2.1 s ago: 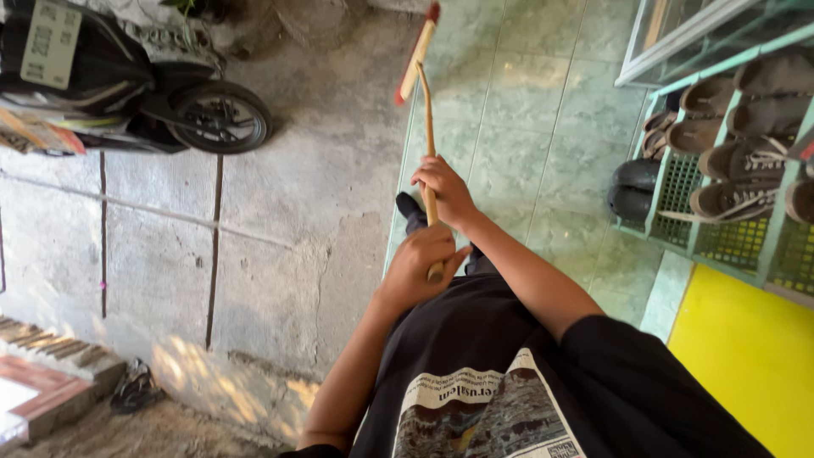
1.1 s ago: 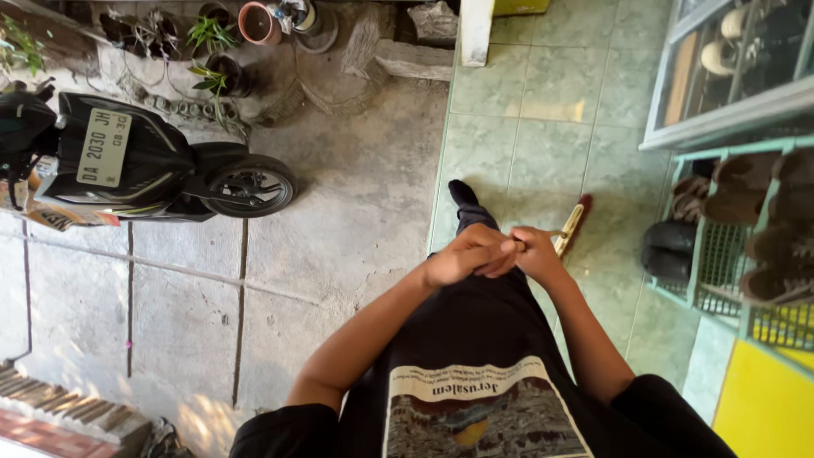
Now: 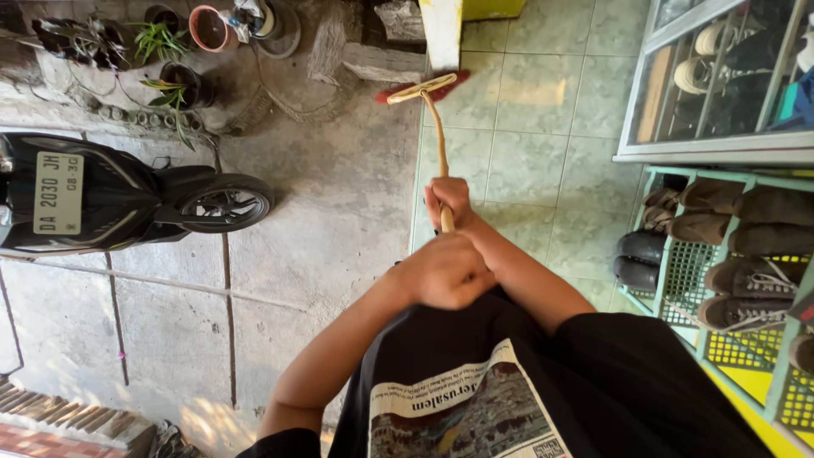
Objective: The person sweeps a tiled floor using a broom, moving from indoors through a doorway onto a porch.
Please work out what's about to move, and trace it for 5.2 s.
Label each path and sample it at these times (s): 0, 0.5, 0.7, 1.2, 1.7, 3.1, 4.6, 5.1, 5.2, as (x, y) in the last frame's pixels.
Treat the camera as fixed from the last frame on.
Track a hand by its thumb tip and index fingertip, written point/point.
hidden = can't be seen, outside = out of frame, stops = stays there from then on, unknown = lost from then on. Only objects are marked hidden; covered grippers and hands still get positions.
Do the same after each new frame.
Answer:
broom with wooden handle and red bristles: (441, 146) (463, 154) (459, 140) (480, 137) (474, 97) (356, 179) outside outside outside
left hand: (496, 279)/(458, 288) (498, 314)/(469, 320) (471, 334)/(422, 319) (448, 289)/(395, 283) (444, 195)/(418, 212) (388, 285)/(364, 303) (467, 456)/(497, 426) outside/(530, 455) outside
right hand: (427, 185)/(442, 202) (440, 198)/(460, 215) (433, 206)/(442, 206) (439, 193)/(440, 188) (443, 143)/(447, 142) (358, 204)/(373, 207) outside outside outside

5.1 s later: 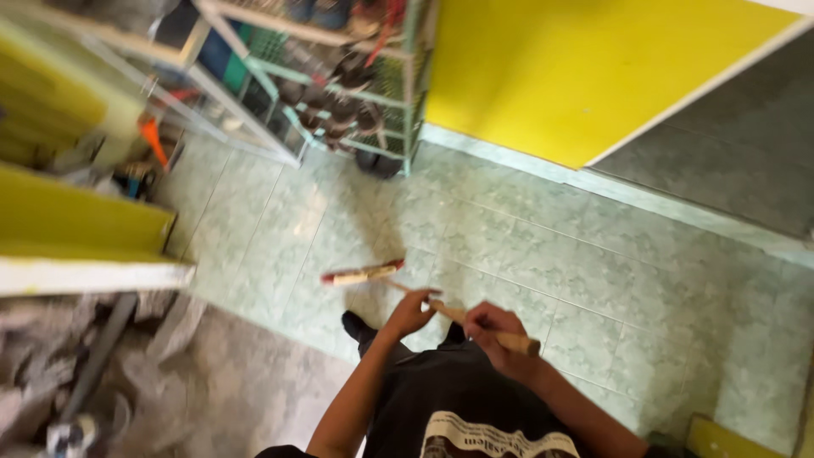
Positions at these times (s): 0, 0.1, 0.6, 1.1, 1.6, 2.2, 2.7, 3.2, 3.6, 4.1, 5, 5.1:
broom with wooden handle and red bristles: (407, 290) (415, 297) (371, 259) (238, 218) (276, 238) (361, 278) (325, 259) (409, 315) (415, 319) (432, 326) (489, 394) (483, 353)
left hand: (440, 307)/(442, 291) (449, 317)/(453, 310) (419, 282)/(403, 284) (296, 240)/(289, 235) (320, 251)/(326, 250) (380, 309)/(390, 312) (334, 296)/(364, 291) (396, 333)/(410, 349) (389, 338)/(397, 350) (407, 350)/(412, 359) (452, 414)/(451, 419) (451, 380)/(450, 383)
right hand: (468, 328)/(470, 330) (485, 343)/(484, 347) (460, 324)/(459, 330) (314, 251)/(316, 254) (321, 267)/(323, 272) (377, 339)/(385, 346) (364, 316)/(361, 313) (376, 395)/(359, 411) outside (415, 455)/(400, 456) outside outside

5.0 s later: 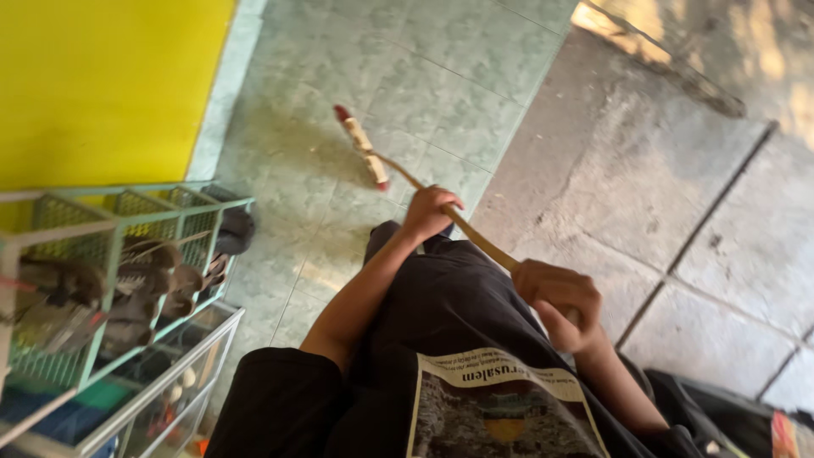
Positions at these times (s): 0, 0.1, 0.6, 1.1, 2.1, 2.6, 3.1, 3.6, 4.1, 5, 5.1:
broom with wooden handle and red bristles: (413, 182) (374, 181) (257, 147) (311, 80) (407, 90) (572, 87) (517, 3) outside outside outside outside
left hand: (455, 208)/(460, 209) (424, 203)/(429, 204) (314, 179)/(317, 180) (364, 138)/(372, 141) (436, 151)/(447, 110) (543, 138)/(542, 133) (512, 92)/(512, 83) outside (503, 37)/(502, 35) outside outside
right hand: (531, 307)/(541, 320) (493, 283)/(512, 301) (326, 205)/(331, 201) (317, 151)/(325, 168) (493, 118)/(474, 151) (505, 108)/(521, 133) (588, 98)/(573, 137) outside outside outside outside

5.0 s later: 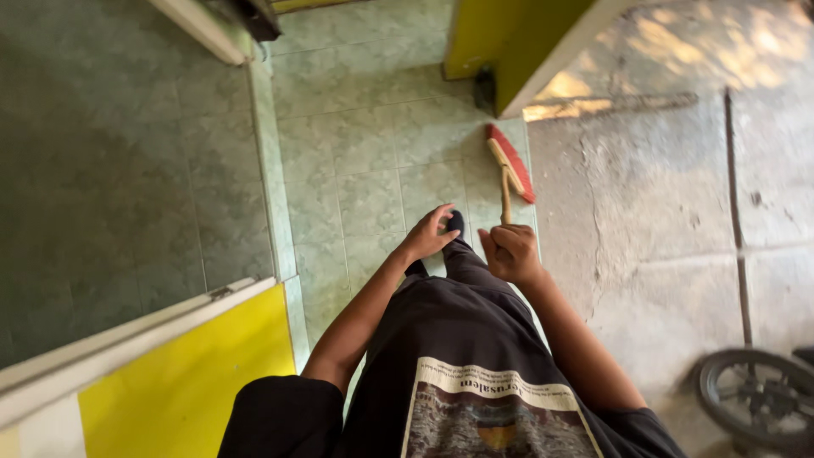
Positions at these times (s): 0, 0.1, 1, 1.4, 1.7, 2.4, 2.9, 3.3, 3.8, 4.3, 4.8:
broom with wooden handle and red bristles: (506, 197) (504, 181) (392, 124) (130, 101) (9, 87) outside outside outside outside outside outside
left hand: (456, 234)/(451, 204) (458, 225)/(452, 192) (384, 167)/(348, 196) (138, 270)/(131, 266) (56, 133)/(33, 164) outside outside outside outside outside outside
right hand: (478, 229)/(500, 250) (466, 217)/(490, 232) (400, 168)/(416, 166) (194, 170)/(218, 162) (98, 141)/(112, 134) (62, 108)/(74, 107) outside outside outside outside outside

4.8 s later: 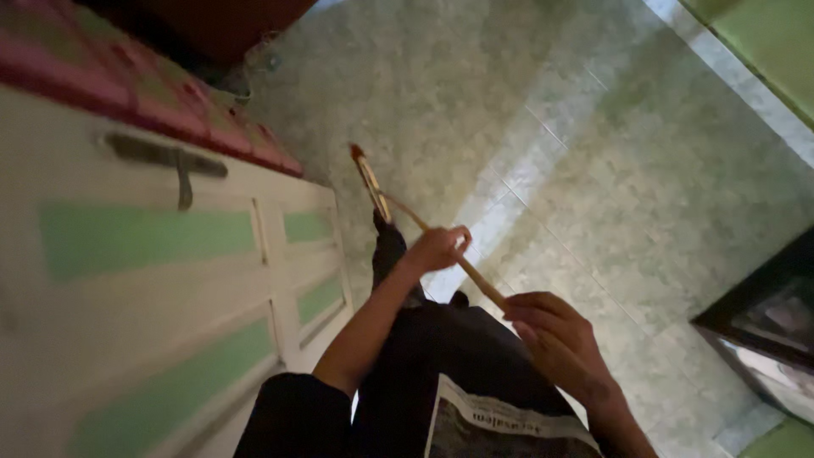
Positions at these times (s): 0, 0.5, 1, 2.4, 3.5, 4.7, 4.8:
broom with wooden handle and red bristles: (420, 224) (361, 118) (337, 53) outside outside outside outside
left hand: (467, 247)/(467, 243) (416, 167)/(416, 164) (377, 97)/(374, 92) outside outside outside outside
right hand: (514, 323)/(508, 316) (472, 140)/(470, 140) (402, 15)/(400, 10) outside outside outside outside

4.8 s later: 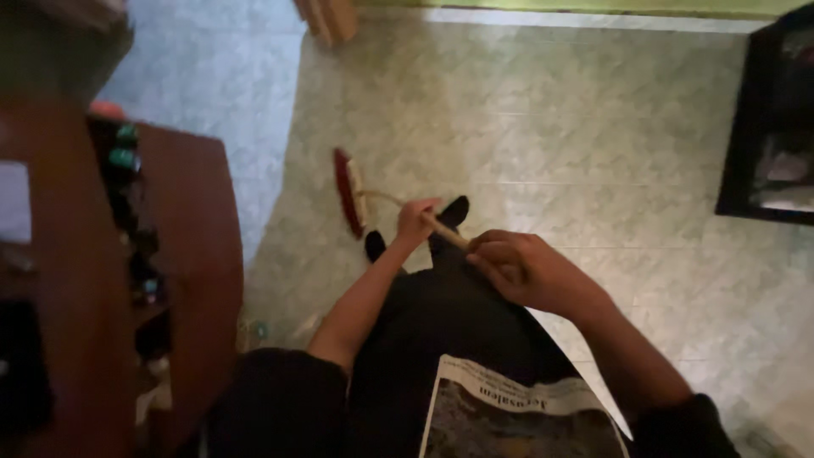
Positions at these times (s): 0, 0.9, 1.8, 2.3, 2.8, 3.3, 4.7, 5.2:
broom with wooden handle and red bristles: (399, 202) (466, 63) (648, 28) (748, 145) (805, 86) outside outside (801, 212)
left hand: (439, 208)/(438, 202) (463, 105)/(470, 105) (601, 115)/(602, 118) (676, 205)/(676, 210) (714, 127)/(710, 134) (733, 191)/(733, 202) (737, 203)/(725, 215) (712, 209)/(712, 219)
right hand: (476, 267)/(473, 263) (559, 105)/(555, 102) (783, 99)/(796, 99) outside outside outside outside outside

